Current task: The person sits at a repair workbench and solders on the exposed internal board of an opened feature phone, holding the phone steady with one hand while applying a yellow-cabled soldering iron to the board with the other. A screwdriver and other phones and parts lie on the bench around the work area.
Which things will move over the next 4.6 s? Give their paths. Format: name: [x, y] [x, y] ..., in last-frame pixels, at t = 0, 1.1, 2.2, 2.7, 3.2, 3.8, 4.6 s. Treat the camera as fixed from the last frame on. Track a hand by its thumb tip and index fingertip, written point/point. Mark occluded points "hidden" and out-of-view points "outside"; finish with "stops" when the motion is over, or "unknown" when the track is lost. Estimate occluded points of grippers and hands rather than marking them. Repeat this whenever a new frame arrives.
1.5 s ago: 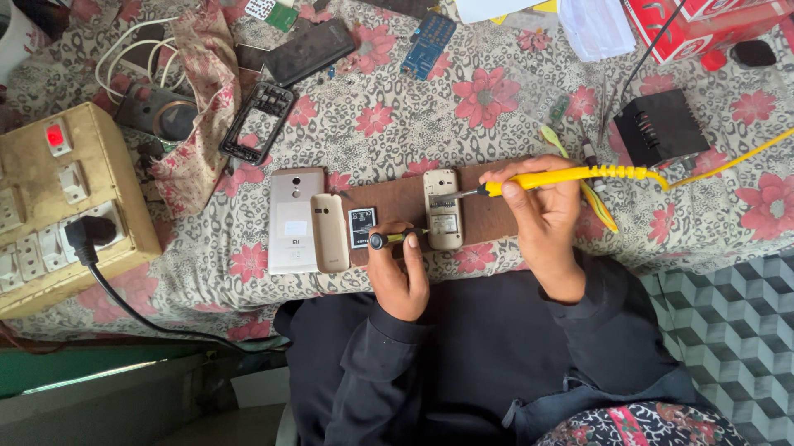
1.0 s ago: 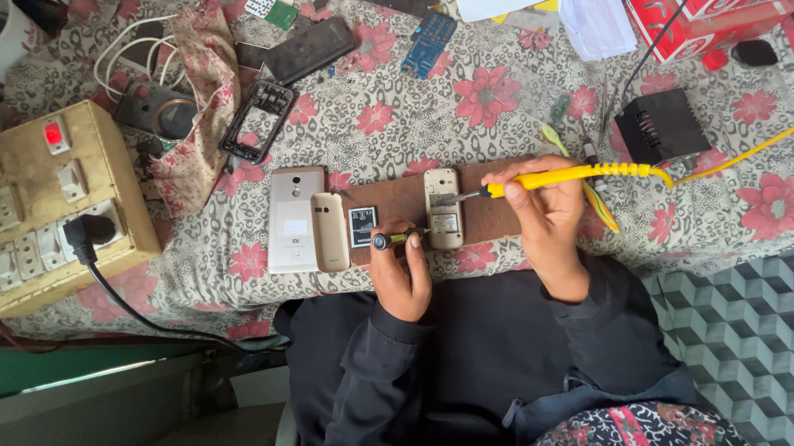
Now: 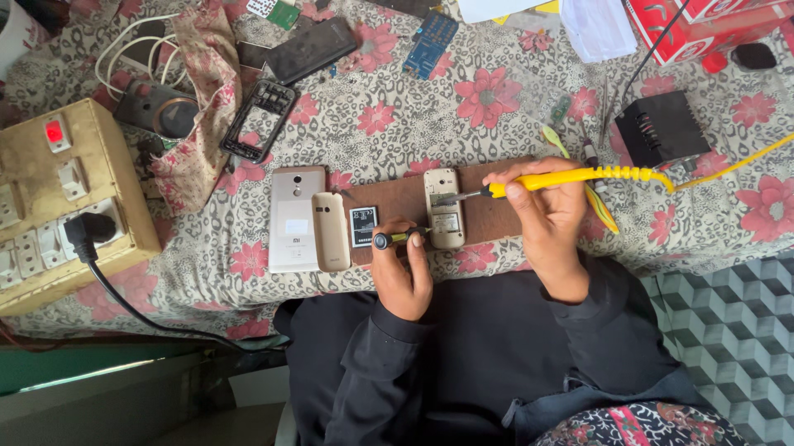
yellow soldering iron: [538, 181] [547, 183] [547, 199] [545, 210] [545, 186] [540, 179] [538, 178]
right hand: [511, 186]/[533, 168] [517, 186]/[539, 171] [514, 200]/[532, 187] [508, 212]/[527, 197] [521, 186]/[533, 173] [516, 180]/[528, 165] [509, 181]/[526, 169]

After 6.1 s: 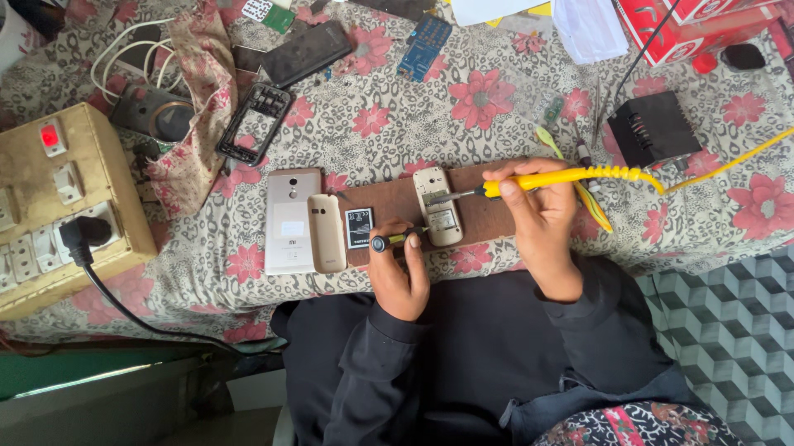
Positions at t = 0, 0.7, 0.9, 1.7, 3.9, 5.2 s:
yellow soldering iron: [532, 181] [511, 197] [510, 198] [509, 203] [519, 189] [551, 184]
right hand: [504, 183]/[522, 170] [485, 203]/[498, 187] [484, 203]/[497, 188] [480, 203]/[494, 188] [493, 189]/[502, 177] [521, 184]/[531, 173]

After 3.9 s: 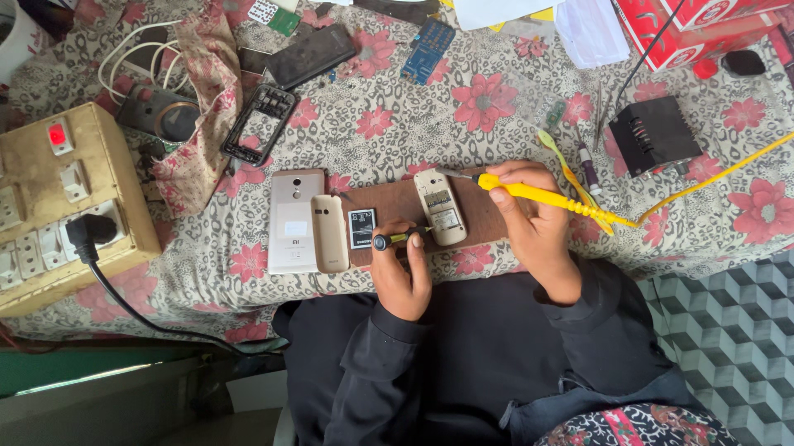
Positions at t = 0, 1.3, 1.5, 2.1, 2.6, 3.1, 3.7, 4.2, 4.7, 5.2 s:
yellow soldering iron: [521, 191] [552, 187] [552, 189] [557, 190] [555, 193] [546, 181] [549, 177] [527, 179] [538, 170] [539, 168]
right hand: [495, 192]/[504, 179] [523, 186]/[533, 175] [521, 187]/[529, 178] [530, 190]/[536, 179] [531, 193]/[536, 183] [513, 194]/[525, 156] [532, 184]/[547, 153] [505, 190]/[517, 159] [522, 178]/[536, 142] [523, 175]/[534, 143]

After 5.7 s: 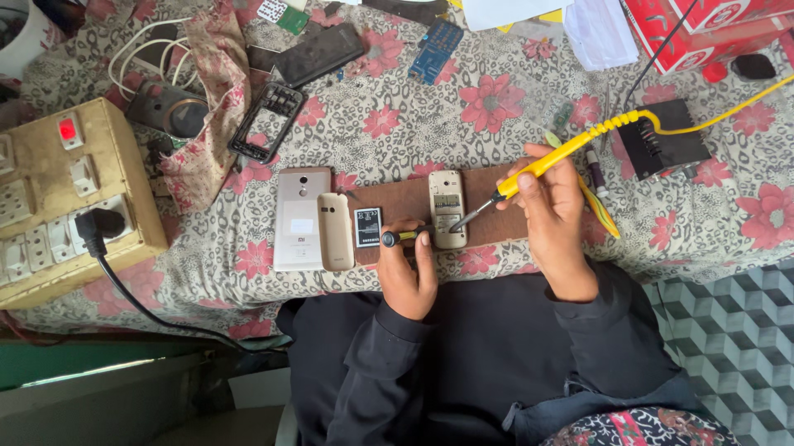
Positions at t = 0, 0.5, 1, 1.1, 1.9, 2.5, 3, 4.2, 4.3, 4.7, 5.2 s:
right hand: [523, 175]/[529, 148] [523, 178]/[530, 154] [519, 181]/[526, 157] [524, 179]/[532, 155] [526, 180]/[538, 158] [516, 184]/[529, 163] stops

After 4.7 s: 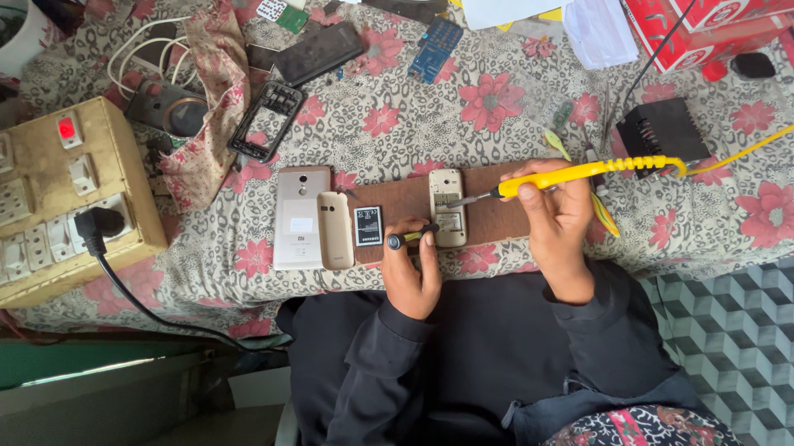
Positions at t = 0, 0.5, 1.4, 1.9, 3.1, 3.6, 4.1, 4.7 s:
yellow soldering iron: [546, 178] [544, 177] [549, 179] [540, 185] [533, 189] [534, 185] [535, 187] [543, 187]
right hand: [524, 187]/[535, 168] [518, 183]/[533, 165] [524, 187]/[535, 169] [515, 191]/[526, 174] [507, 197]/[515, 180] [510, 194]/[516, 177] [509, 195]/[517, 177] [516, 192]/[525, 177]

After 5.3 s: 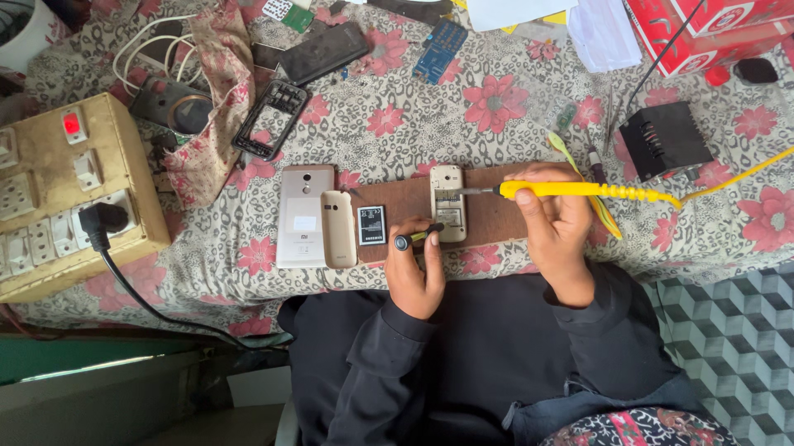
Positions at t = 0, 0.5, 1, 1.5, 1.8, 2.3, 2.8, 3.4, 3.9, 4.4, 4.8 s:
right hand: [521, 192]/[530, 180] [516, 194]/[526, 181] [511, 196]/[521, 183] [510, 197]/[517, 183] [508, 201]/[516, 187] [524, 196]/[533, 179] [514, 203]/[519, 187] [531, 194]/[535, 176] [525, 192]/[531, 176] [525, 194]/[531, 178] [512, 200]/[518, 183]

